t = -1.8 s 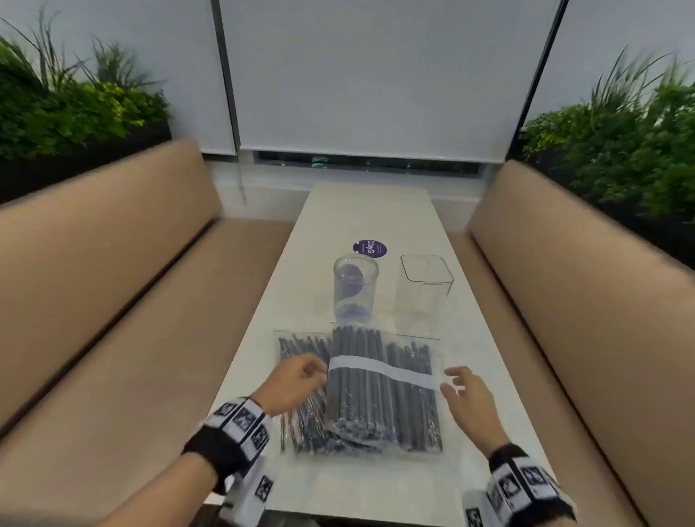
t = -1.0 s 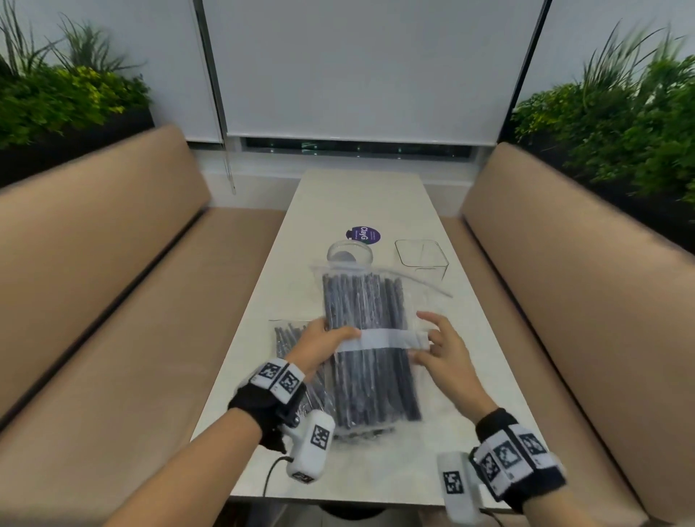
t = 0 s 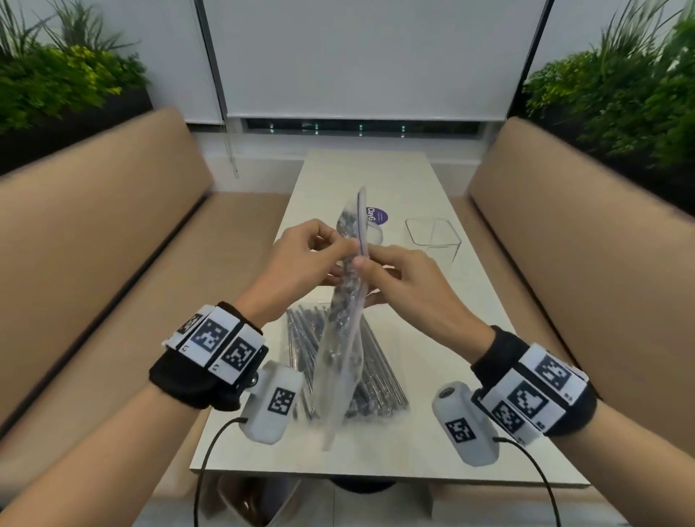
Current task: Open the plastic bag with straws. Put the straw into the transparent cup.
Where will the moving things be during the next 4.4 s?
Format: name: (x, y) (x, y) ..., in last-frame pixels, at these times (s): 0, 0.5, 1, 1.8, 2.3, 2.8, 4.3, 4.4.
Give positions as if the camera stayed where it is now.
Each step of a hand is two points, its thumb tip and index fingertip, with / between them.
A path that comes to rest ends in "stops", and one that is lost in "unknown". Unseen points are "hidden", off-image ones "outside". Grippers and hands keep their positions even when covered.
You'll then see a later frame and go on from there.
clear zip bag with white stripe: (345, 315) (350, 326) (351, 337) (364, 338) (340, 299) (382, 309) (378, 297) (384, 301)
left hand: (356, 241)/(344, 247) (370, 231)/(368, 248) (362, 249)/(366, 262) (347, 251)/(369, 268) (271, 277)/(303, 256) (340, 316)/(352, 243) (364, 305)/(347, 287) (379, 317)/(358, 294)
right hand: (354, 257)/(344, 262) (368, 247)/(362, 254) (370, 256)/(368, 264) (372, 256)/(376, 252) (427, 261)/(421, 252) (439, 297)/(417, 288) (396, 271)/(390, 288) (405, 262)/(399, 278)

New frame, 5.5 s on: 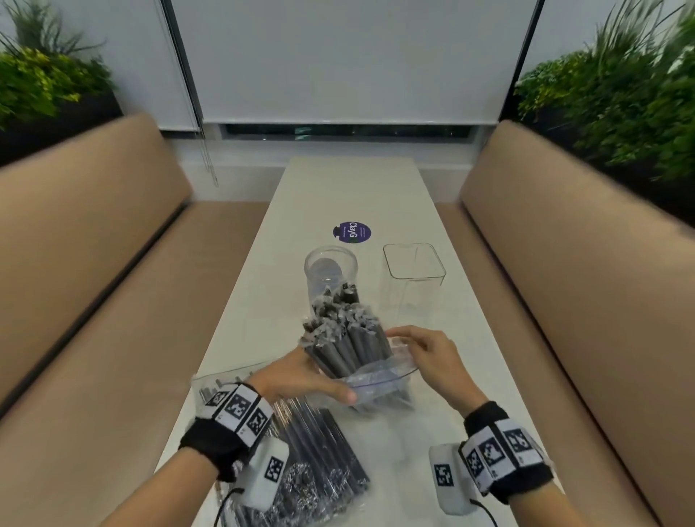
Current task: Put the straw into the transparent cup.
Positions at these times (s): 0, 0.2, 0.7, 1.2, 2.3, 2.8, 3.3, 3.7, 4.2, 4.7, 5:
clear zip bag with white stripe: (375, 380) (378, 383) (382, 357) (375, 364) (368, 358) (369, 350) (365, 351) (366, 349) (365, 354) (374, 353) (378, 357)
bunch of wrapped black straws: hidden hidden hidden (416, 280) (388, 270) (490, 166) (413, 245) (420, 231) stops
left hand: (359, 398)/(357, 346) (381, 399)/(374, 343) (374, 362)/(353, 309) (374, 355)/(353, 292) (362, 321)/(349, 288) (359, 321)/(342, 284) (356, 323)/(339, 288) (359, 326)/(339, 285) (359, 328)/(341, 283) (368, 341)/(349, 281) (374, 373)/(358, 304)
right hand: (415, 345)/(385, 338) (408, 345)/(384, 339) (382, 347)/(381, 310) (407, 280)/(407, 265) (378, 286)/(378, 285) (517, 141)/(525, 144) (405, 236)/(415, 238) (420, 216)/(425, 204) (384, 264)/(389, 251) (394, 260)/(394, 262) (389, 276)/(388, 268)

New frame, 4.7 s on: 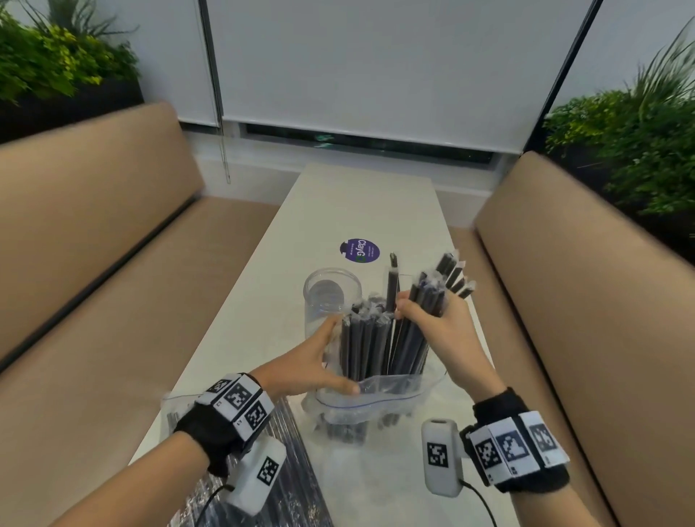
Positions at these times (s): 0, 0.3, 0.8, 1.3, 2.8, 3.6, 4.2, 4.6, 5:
clear zip bag with white stripe: (367, 402) (371, 406) (369, 382) (356, 376) (367, 382) (360, 372) (362, 369) (353, 388) (359, 391)
bunch of wrapped black straws: (413, 337) (404, 349) (473, 279) (427, 285) hidden hidden hidden hidden hidden
bunch of wrapped black straws: hidden hidden hidden hidden (424, 301) (437, 280) (441, 308) hidden hidden
left hand: (362, 388)/(350, 313) (365, 427)/(357, 340) (364, 391)/(352, 321) (349, 394)/(333, 329) (356, 391)/(352, 340) (352, 392)/(342, 342) (350, 390)/(345, 345) (352, 399)/(354, 357) (352, 398)/(355, 355)
right hand: (402, 300)/(402, 301) (394, 316)/(395, 307) (485, 228)/(484, 227) (430, 237)/(439, 235) (434, 248)/(427, 262) (444, 239)/(458, 235) (472, 237)/(484, 219) (344, 346)/(364, 312) (354, 347)/(361, 317)

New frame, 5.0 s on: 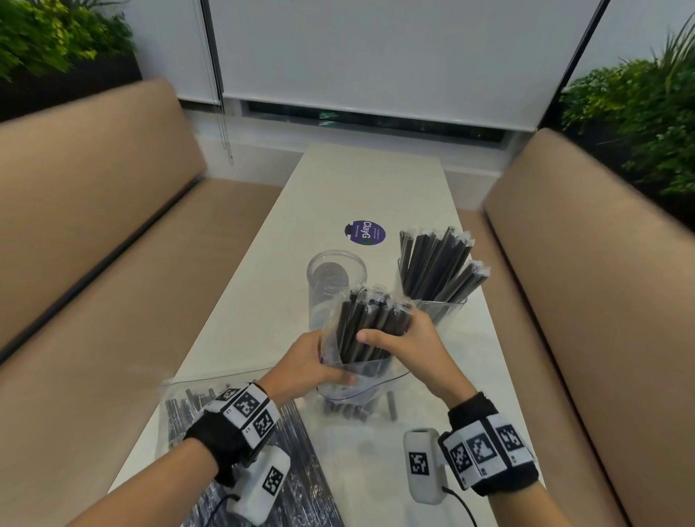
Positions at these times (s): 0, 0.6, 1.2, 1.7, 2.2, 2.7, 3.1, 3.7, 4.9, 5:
clear zip bag with white stripe: (364, 375) (376, 360) (373, 345) (368, 347) (363, 343) (354, 358) (359, 359) (384, 354) (392, 429) (392, 429)
bunch of wrapped black straws: (375, 335) (424, 299) (511, 171) (436, 270) (439, 275) hidden hidden hidden hidden hidden
bunch of wrapped black straws: hidden hidden (361, 324) (362, 323) (361, 322) (369, 333) (370, 338) (534, 176) hidden hidden
left hand: (356, 382)/(360, 338) (353, 359)/(354, 339) (342, 357)/(347, 330) (339, 359)/(343, 333) (338, 353)/(343, 329) (338, 359)/(351, 341) (354, 360)/(356, 356) (353, 372)/(355, 356) unknown
right hand: (358, 331)/(366, 300) (410, 267)/(411, 269) (518, 116)/(525, 116) (421, 244)/(435, 240) (468, 234)/(481, 211) (355, 327)/(373, 298) (344, 319)/(364, 329) (538, 120)/(554, 113) unknown

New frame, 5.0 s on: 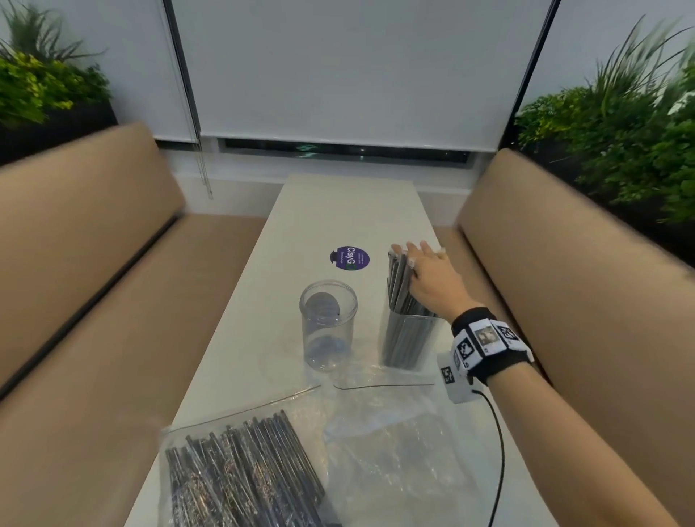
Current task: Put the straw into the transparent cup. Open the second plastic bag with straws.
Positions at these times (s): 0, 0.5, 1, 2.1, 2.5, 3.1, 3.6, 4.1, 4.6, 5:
clear zip bag with white stripe: (396, 454) (396, 454) (396, 454) (396, 454) (421, 447) (457, 437) (457, 422) stops
clear zip bag of thin straws: (248, 472) (248, 472) (248, 472) (248, 472) (248, 472) outside (15, 495) outside outside outside

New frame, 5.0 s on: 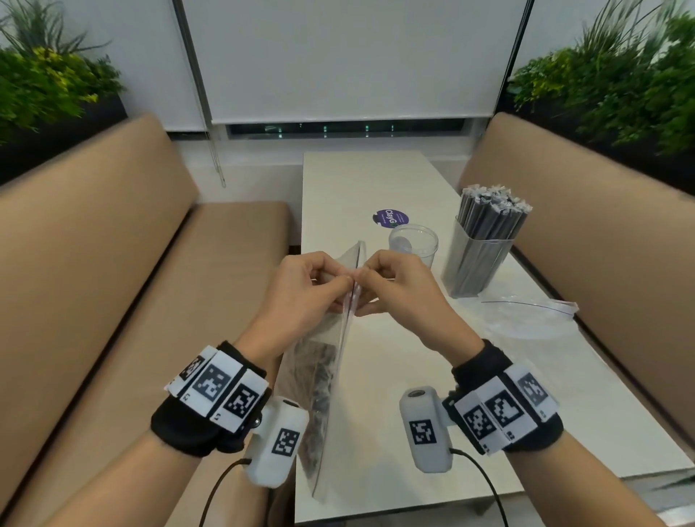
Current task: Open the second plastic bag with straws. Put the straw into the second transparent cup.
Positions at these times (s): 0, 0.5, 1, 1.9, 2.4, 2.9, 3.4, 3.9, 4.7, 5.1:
clear zip bag of thin straws: (320, 369) (332, 352) (381, 286) (368, 316) (366, 319) (376, 340) (370, 324) (374, 334) (351, 319) (359, 316)
bunch of thin black straws: hidden hidden hidden hidden hidden hidden hidden hidden (381, 273) (411, 221)
left hand: (347, 281)/(352, 283) (357, 287)/(371, 263) (321, 291)/(343, 250) (370, 348)/(372, 254) (383, 326)/(340, 262) (367, 329)/(366, 284) (354, 277)/(351, 270) (374, 338)/(356, 290) (373, 309)/(345, 293) (377, 291)/(335, 265)
right hand: (360, 272)/(362, 286) (360, 272)/(373, 263) (456, 262)/(441, 256) (406, 273)/(400, 273) (406, 298)/(380, 266) (395, 281)/(382, 275) (393, 306)/(392, 246) (402, 286)/(394, 276) (376, 264)/(377, 260) (417, 186)/(410, 190)

